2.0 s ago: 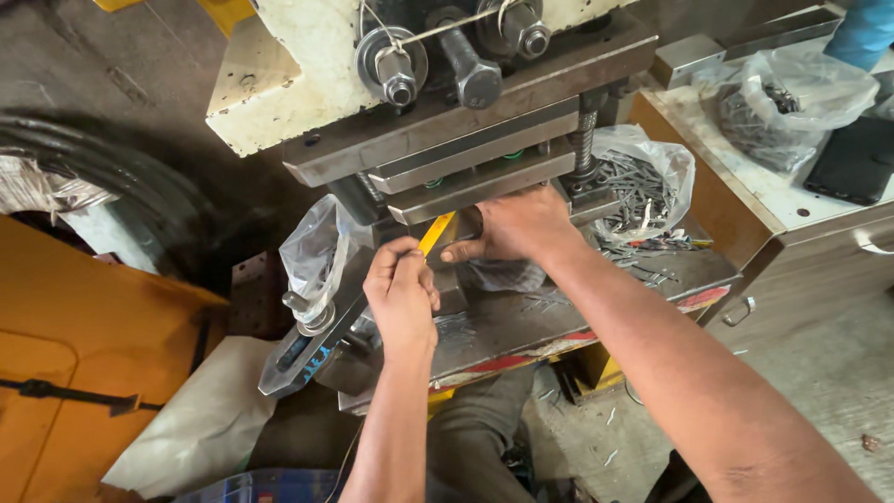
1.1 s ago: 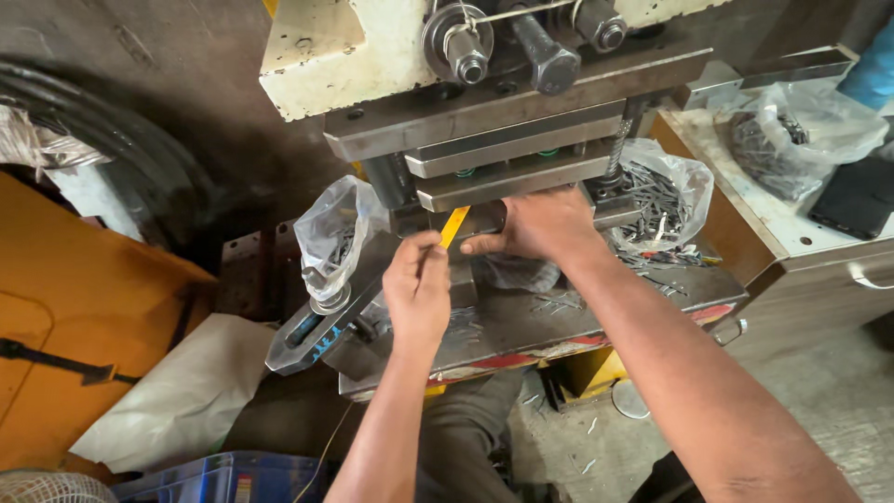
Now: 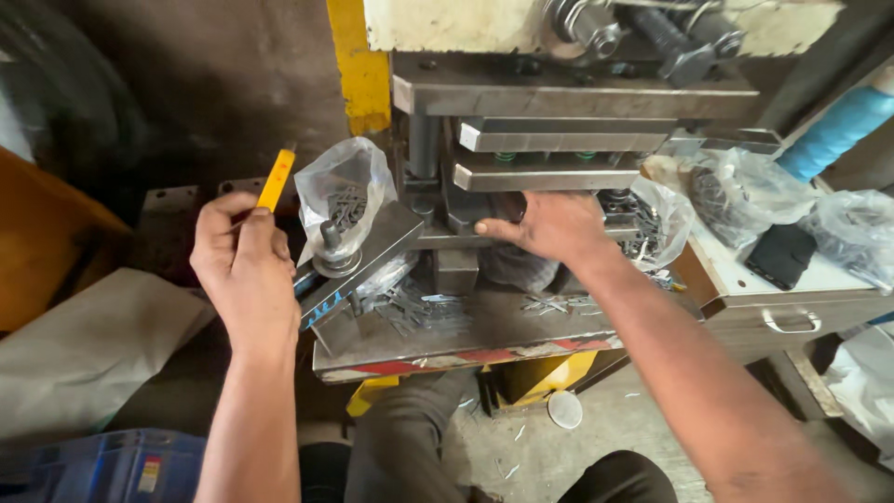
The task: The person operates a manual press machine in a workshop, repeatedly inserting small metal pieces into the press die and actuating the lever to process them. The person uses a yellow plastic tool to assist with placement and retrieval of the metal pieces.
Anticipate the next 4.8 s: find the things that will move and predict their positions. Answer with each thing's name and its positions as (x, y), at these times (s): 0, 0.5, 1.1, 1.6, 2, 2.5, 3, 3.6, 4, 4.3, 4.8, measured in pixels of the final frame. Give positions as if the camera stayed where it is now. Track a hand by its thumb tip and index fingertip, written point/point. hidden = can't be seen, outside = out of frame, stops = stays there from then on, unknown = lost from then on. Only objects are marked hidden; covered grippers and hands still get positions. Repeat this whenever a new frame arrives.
yellow plastic tool: (275, 182) (278, 182) (278, 185) (272, 184) (259, 190) (257, 199) (254, 212) (244, 191) (249, 203) (239, 196) (442, 262)
right hand: (479, 234)/(515, 182) (538, 269)/(584, 189) (494, 233)/(530, 173) (517, 325)/(549, 269) outside outside outside (503, 491)/(496, 472) outside outside outside

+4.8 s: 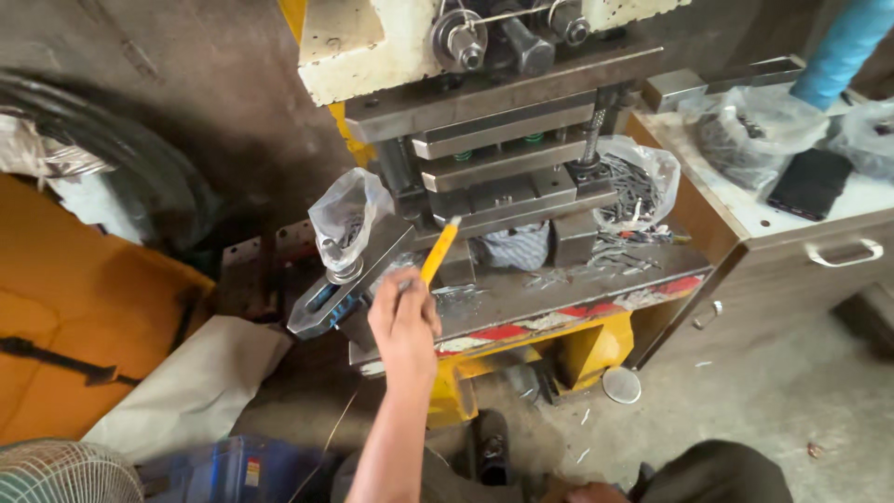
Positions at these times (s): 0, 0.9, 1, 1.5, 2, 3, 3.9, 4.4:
yellow plastic tool: (439, 253) (428, 229) (444, 243) (445, 207) (452, 211) (456, 206) (269, 206) (281, 202)
left hand: (420, 287)/(421, 278) (412, 248)/(411, 243) (421, 260)/(421, 256) (426, 215)/(431, 210) (434, 228)/(437, 223) (440, 223)/(442, 216) (276, 241)/(270, 238) (291, 238)/(289, 232)
right hand: (540, 480)/(539, 488) (539, 468)/(527, 462) (539, 472)/(526, 464) (534, 475)/(536, 465) (535, 476)/(536, 464) (550, 470)/(553, 463) (460, 225)/(465, 179) (454, 221)/(445, 208)

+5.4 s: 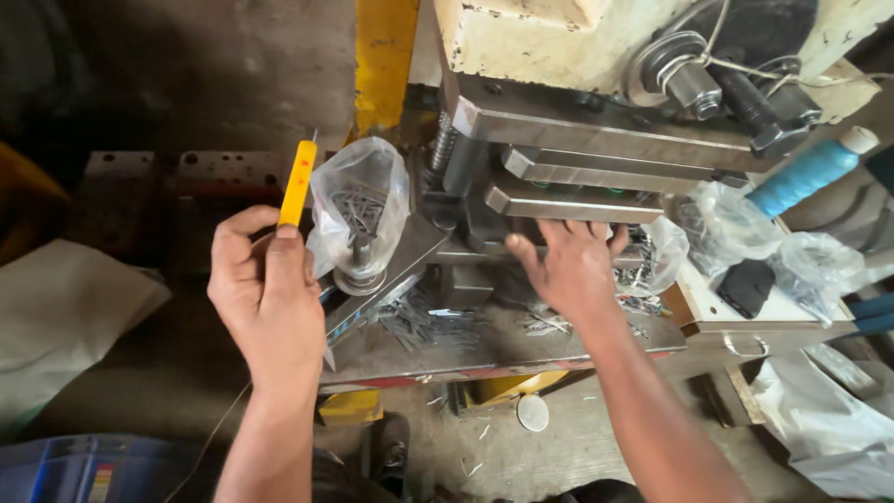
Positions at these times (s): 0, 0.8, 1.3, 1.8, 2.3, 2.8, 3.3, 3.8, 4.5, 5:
yellow plastic tool: (298, 183) (298, 185) (302, 184) (303, 183) (303, 183) (303, 183) (305, 183) (305, 184) (297, 207) (293, 190)
left hand: (290, 230)/(284, 222) (293, 230)/(285, 221) (295, 230)/(291, 222) (295, 230)/(293, 221) (299, 228)/(297, 217) (299, 228)/(294, 218) (299, 229)/(294, 218) (295, 234)/(287, 226) (279, 228)/(276, 229) (270, 229)/(265, 226)
right hand: (514, 241)/(537, 207) (496, 236)/(526, 197) (507, 280)/(518, 236) (535, 245)/(534, 239) (508, 252)/(508, 239) (511, 265)/(514, 223) (501, 252)/(529, 185) (501, 259)/(529, 204) (521, 272)/(530, 242) (508, 355)/(508, 342)

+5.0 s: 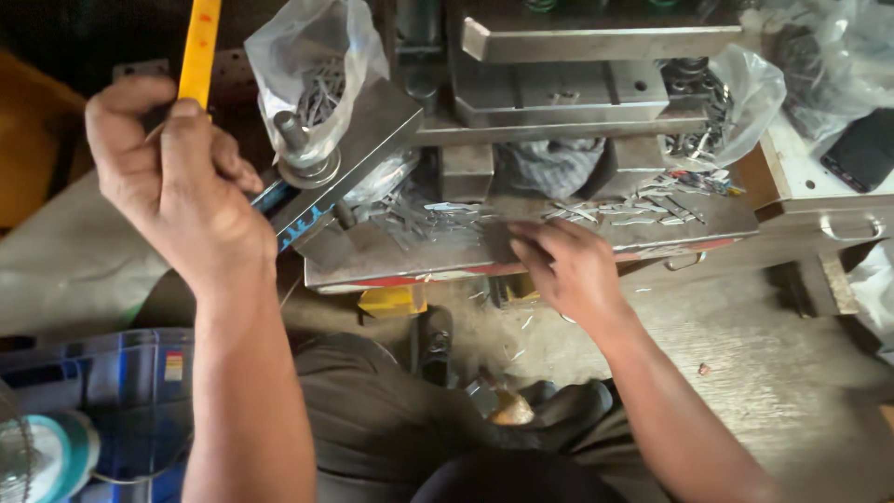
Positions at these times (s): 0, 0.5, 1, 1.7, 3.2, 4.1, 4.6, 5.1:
yellow plastic tool: (198, 53) (190, 54) (194, 52) (208, 44) (158, 39) (159, 32) (159, 34) (170, 32)
small thin metal strip: hidden hidden hidden (518, 213) (533, 19) (521, 14) (545, 14) (530, 28)
left hand: (185, 110)/(175, 105) (158, 117)/(153, 106) (168, 109)/(163, 106) (205, 100)/(198, 103) (194, 80)/(165, 62) (209, 79)/(173, 64) (206, 82)/(168, 61) (214, 86)/(185, 67)
right hand: (522, 245)/(521, 230) (508, 229)/(516, 225) (492, 229)/(498, 212) (520, 222)/(523, 212) (526, 52)/(554, 9) (525, 67)/(538, 8) (552, 57)/(581, 24) (540, 78)/(544, 9)

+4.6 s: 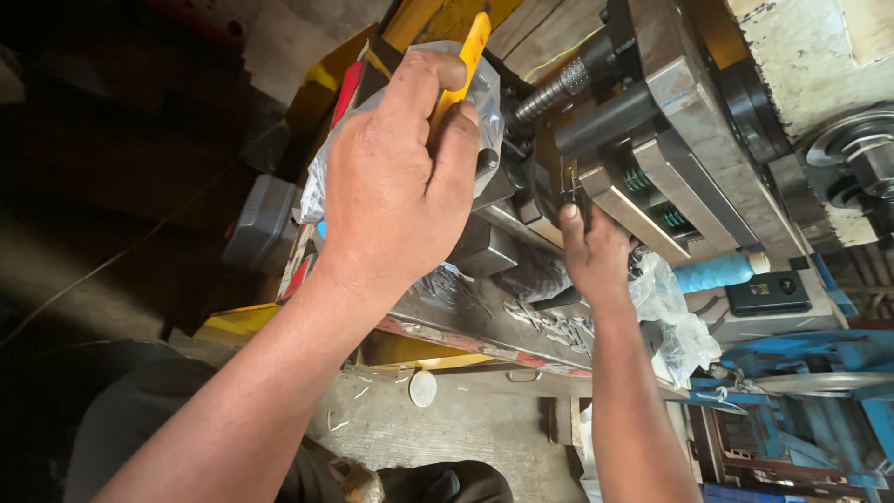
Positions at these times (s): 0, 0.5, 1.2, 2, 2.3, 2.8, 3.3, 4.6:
yellow plastic tool: (469, 59) (469, 60) (467, 72) (490, 270) (555, 234) (554, 225) (529, 206) (537, 214)
left hand: (463, 110)/(457, 79) (456, 113)/(455, 88) (438, 124)/(439, 111) (451, 301)/(457, 287) (531, 234)/(537, 232) (539, 226)/(543, 224) (514, 200)/(518, 198) (522, 215)/(525, 211)
right hand: (565, 210)/(577, 198) (559, 221)/(576, 180) (525, 249)/(569, 194) (365, 465)/(365, 442) (357, 466)/(356, 438) (357, 467)/(347, 443) (347, 482)/(348, 456) (355, 477)/(357, 453)

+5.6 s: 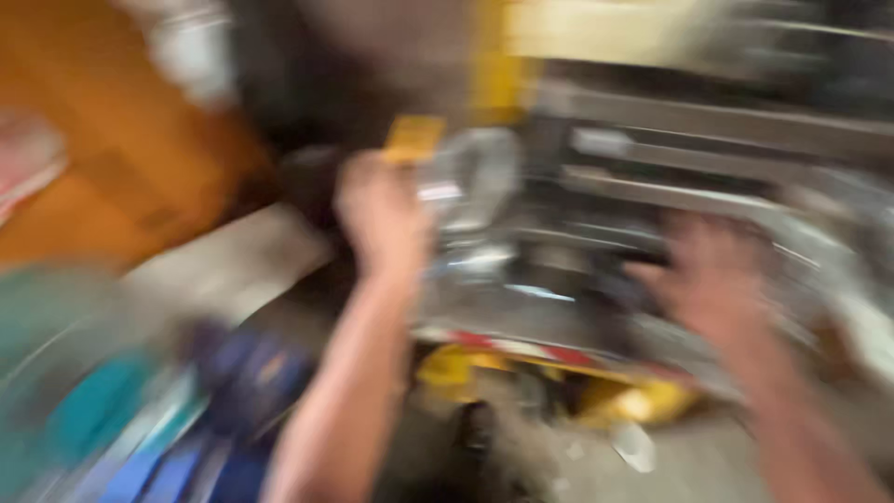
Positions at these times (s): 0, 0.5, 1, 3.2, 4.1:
yellow plastic tool: (413, 138) (399, 158) (388, 172) hidden (425, 179)
left hand: (402, 170)/(397, 172) (432, 163)/(431, 154) (377, 195)/(382, 192) (451, 174)/(451, 163) (414, 203)/(414, 201)

